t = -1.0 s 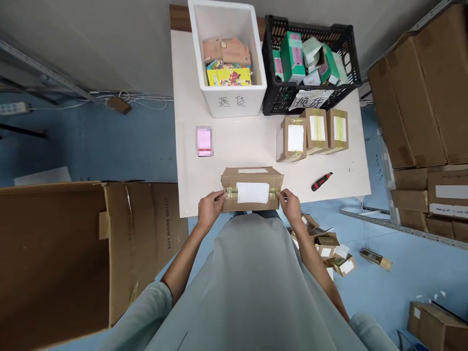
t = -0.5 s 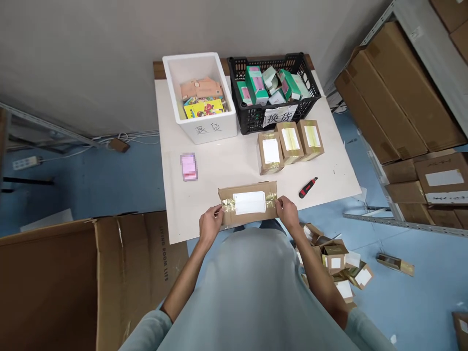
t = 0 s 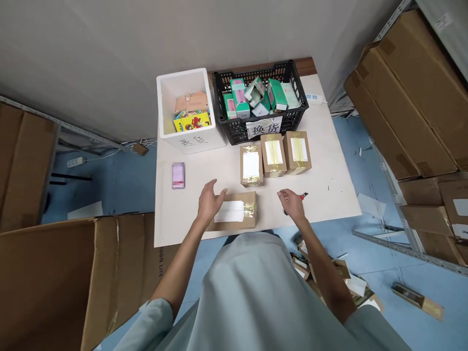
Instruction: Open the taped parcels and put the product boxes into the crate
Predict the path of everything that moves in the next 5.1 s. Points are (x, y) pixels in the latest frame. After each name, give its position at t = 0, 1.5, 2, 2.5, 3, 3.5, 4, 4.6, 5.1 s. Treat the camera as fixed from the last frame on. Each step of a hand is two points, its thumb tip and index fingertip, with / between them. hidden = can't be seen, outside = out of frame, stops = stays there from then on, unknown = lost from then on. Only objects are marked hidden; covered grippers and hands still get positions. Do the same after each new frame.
red and black utility knife: (301, 198) (301, 198) (301, 198) (274, 203) (233, 210) (213, 216) (210, 215) (209, 216) (269, 212)
small taped parcel with white label: (251, 165) (244, 159) stops
small parcel with yellow-taped label: (273, 154) (267, 154) stops
small parcel with yellow-taped label: (298, 151) hidden (287, 150) stops
left hand: (224, 189)/(217, 180) (245, 171)/(242, 167) (213, 189)/(206, 183) (206, 214)/(207, 209) (209, 217)/(214, 209) stops

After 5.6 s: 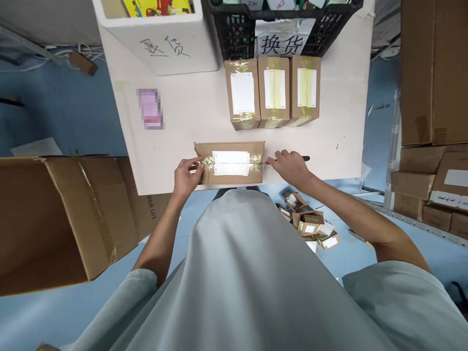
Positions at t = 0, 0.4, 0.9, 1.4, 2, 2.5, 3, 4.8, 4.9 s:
red and black utility knife: (285, 161) (288, 156) (269, 159) (267, 155) (269, 172) (238, 180) (207, 176) hidden (214, 185)
left hand: (203, 164)/(203, 158) (215, 165)/(213, 156) (259, 161)/(260, 148) (258, 160)/(260, 149) (257, 160)/(262, 149) (203, 151)/(203, 142) (205, 153)/(209, 151) (203, 156)/(205, 151) (205, 155)/(205, 150)
right hand: (280, 163)/(273, 163) (289, 158)/(285, 149) (271, 164)/(270, 153) (269, 163)/(270, 150) (273, 182)/(273, 170) (239, 183)/(239, 170) (204, 179)/(210, 172) unknown

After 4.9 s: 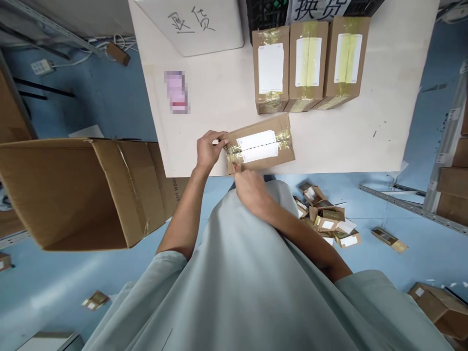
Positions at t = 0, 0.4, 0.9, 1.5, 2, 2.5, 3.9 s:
red and black utility knife: (236, 169) (307, 149) (298, 150) (299, 154) (299, 156) (283, 147) (271, 149)
left hand: (227, 138)/(227, 133) (229, 153)/(224, 149) (229, 149)/(226, 146) (242, 168)/(241, 148) (242, 167)/(242, 148) (229, 151)/(223, 139) (230, 152)/(233, 144)
right hand: (241, 182)/(238, 165) (301, 153)/(303, 147) (290, 152)/(295, 154) (289, 151)/(298, 156) (287, 151)/(298, 157) (280, 149)/(282, 149) (275, 152)/(275, 150)

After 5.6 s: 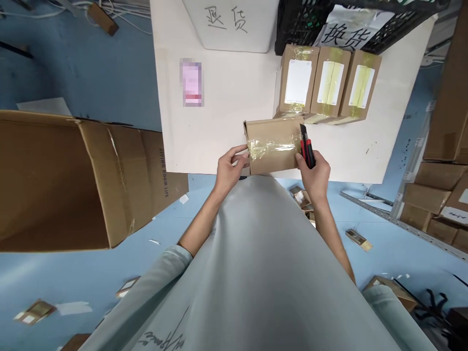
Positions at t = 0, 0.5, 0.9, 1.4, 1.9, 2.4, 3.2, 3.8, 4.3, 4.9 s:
long taped cardboard parcel: (273, 145) (271, 142) (269, 143) (270, 144) (271, 144) (270, 142) (270, 141) (246, 145) (259, 154) (263, 151)
red and black utility knife: (307, 148) (269, 162) (253, 157) (247, 164) (248, 178) (314, 167) (302, 153) (281, 151) (297, 159) (241, 157)
left hand: (249, 152)/(249, 146) (252, 131)/(250, 117) (251, 133)/(252, 123) (250, 133)/(253, 124) (249, 131)/(253, 122) (303, 147)/(304, 129) (283, 153)/(284, 131) (228, 158)/(230, 142) (231, 158)/(228, 146) (237, 157)/(238, 137)
right hand: (297, 154)/(299, 159) (271, 168)/(273, 153) (252, 163)/(255, 147) (249, 172)/(253, 159) (252, 192)/(253, 174) (311, 172)/(312, 169) (303, 158)/(298, 154) (278, 143)/(277, 144) (295, 157)/(297, 155) (241, 163)/(243, 151)

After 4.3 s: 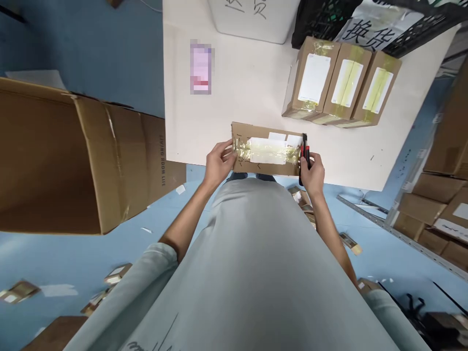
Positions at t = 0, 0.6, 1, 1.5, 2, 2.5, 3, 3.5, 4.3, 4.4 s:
red and black utility knife: (304, 159) (249, 151) (241, 149) (240, 166) (255, 150) (253, 147) (277, 150) (280, 152) (282, 152) (277, 151)
left hand: (238, 151)/(235, 139) (243, 151)/(246, 130) (243, 151)/(245, 131) (241, 142)/(246, 134) (247, 152)/(247, 135) (247, 153)/(247, 134) (243, 150)/(245, 132) (247, 153)/(246, 144) (246, 152)/(246, 154) (242, 152)/(245, 154)
right hand: (303, 157)/(305, 155) (248, 158)/(250, 146) (240, 154)/(244, 151) (241, 171)/(240, 171) (261, 159)/(256, 147) (264, 154)/(256, 143) (277, 155)/(276, 146) (286, 155)/(284, 151) (289, 156)/(283, 151) (285, 155)/(279, 149)

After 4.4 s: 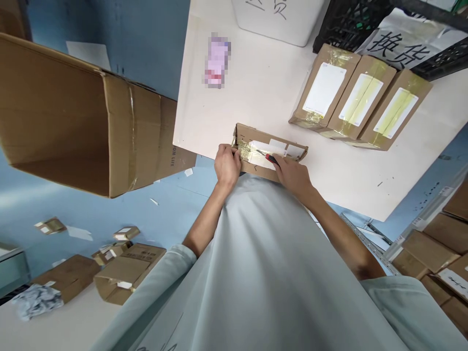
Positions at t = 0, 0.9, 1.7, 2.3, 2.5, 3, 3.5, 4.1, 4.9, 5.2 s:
red and black utility knife: (271, 159) (245, 152) (293, 175) (302, 181) (303, 179) (310, 186) (306, 177) (299, 195) (317, 164) (317, 166)
left hand: (236, 152)/(239, 156) (238, 153)/(239, 155) (237, 151)/(238, 154) (237, 150)/(239, 152) (237, 150)/(239, 153) (260, 154)/(255, 145) (292, 169)/(303, 162) (288, 170)/(306, 160) (243, 149)/(243, 138) (235, 136)/(235, 125)
right hand: (276, 164)/(273, 157) (258, 161)/(255, 156) (309, 191)/(296, 172) (317, 197)/(304, 177) (318, 193)/(303, 175) (308, 190)/(312, 176) (302, 188)/(309, 170) (299, 202)/(304, 189) (308, 167)/(306, 160) (289, 155)/(300, 135)

